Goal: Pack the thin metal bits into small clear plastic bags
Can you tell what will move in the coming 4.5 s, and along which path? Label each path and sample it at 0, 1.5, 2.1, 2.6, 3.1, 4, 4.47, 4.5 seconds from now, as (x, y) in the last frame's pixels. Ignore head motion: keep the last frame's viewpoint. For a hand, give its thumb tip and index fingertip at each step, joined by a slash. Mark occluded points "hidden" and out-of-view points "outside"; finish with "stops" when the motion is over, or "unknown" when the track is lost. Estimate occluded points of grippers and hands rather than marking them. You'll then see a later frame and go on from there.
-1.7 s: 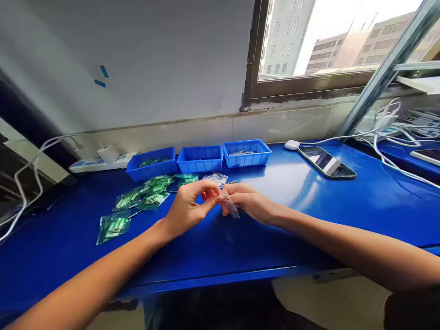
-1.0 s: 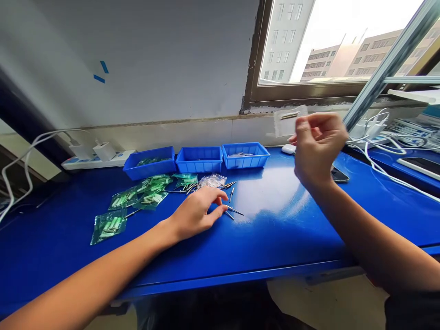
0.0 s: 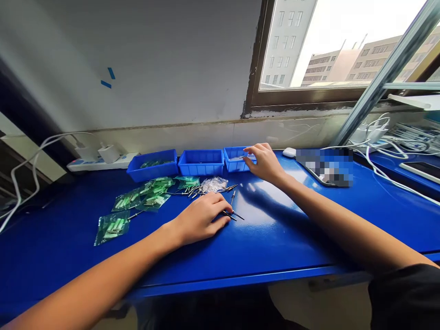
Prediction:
left hand: (229, 219)/(233, 216) (225, 218)/(228, 217) (216, 209)/(214, 210) (215, 200)/(213, 202) (216, 200)/(213, 207) (219, 205)/(216, 204) (214, 198)/(214, 199) (214, 198)/(214, 199)
right hand: (244, 158)/(242, 155) (242, 162)/(242, 163) (228, 217)/(225, 211) (226, 201)/(226, 204) (224, 198)/(224, 199) (227, 164)/(225, 161) (221, 187)/(220, 181) (221, 188)/(220, 183)

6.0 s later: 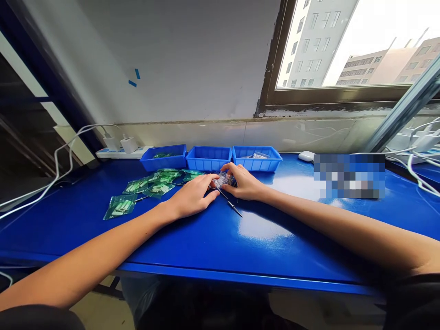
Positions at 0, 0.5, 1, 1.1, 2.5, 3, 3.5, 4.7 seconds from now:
left hand: (218, 193)/(221, 179) (221, 187)/(223, 169) (213, 179)/(213, 182) (212, 178)/(212, 181) (212, 202)/(213, 204) (214, 194)/(210, 198) (214, 190)/(212, 195) (209, 184)/(208, 192)
right hand: (225, 186)/(222, 174) (229, 180)/(225, 188) (223, 185)/(216, 190) (223, 185)/(216, 186) (228, 174)/(228, 172) (218, 198)/(221, 196) (222, 187)/(230, 194) (225, 178)/(221, 175)

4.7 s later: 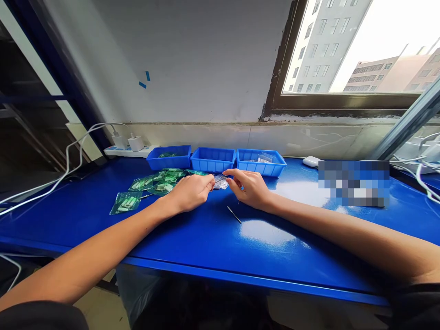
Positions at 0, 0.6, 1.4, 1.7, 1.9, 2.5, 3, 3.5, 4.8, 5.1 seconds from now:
small clear plastic bag: (220, 178) (229, 158) hidden hidden hidden hidden hidden hidden hidden hidden
thin metal bit: (234, 214) (234, 214) (234, 214) (226, 205) (223, 201) (213, 188) hidden hidden hidden hidden
left hand: (212, 185)/(211, 192) (223, 201)/(230, 190) (220, 202)/(218, 201) (224, 219)/(225, 214) (216, 207)/(214, 210) (212, 187)/(214, 186) (212, 188)/(209, 188) (210, 180)/(208, 184) (211, 184)/(209, 186) (213, 186)/(211, 185)
right hand: (229, 180)/(224, 176) (236, 155)/(237, 156) (220, 182)/(222, 190) (219, 183)/(224, 191) (218, 184)/(224, 191) (220, 193)/(219, 193) (221, 182)/(221, 184) (223, 178)/(221, 179) (222, 184)/(223, 184) (224, 181)/(226, 184)

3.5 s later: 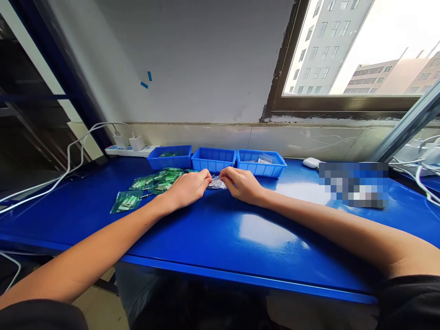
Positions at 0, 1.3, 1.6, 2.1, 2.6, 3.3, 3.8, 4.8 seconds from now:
small clear plastic bag: (215, 177) (217, 182) (219, 182) (218, 182) (217, 182) (232, 161) hidden hidden
left hand: (210, 180)/(209, 184) (211, 184)/(209, 186) (214, 185)/(211, 185) (212, 183)/(212, 183) (211, 181)/(212, 184) (200, 188)/(199, 192) (202, 187)/(200, 190) (210, 183)/(210, 185)
right hand: (223, 178)/(221, 179) (223, 184)/(223, 183) (224, 181)/(226, 184) (223, 182)/(223, 183) (223, 184)/(222, 182) (236, 162)/(238, 162) (224, 176)/(222, 173) (220, 184)/(218, 180)

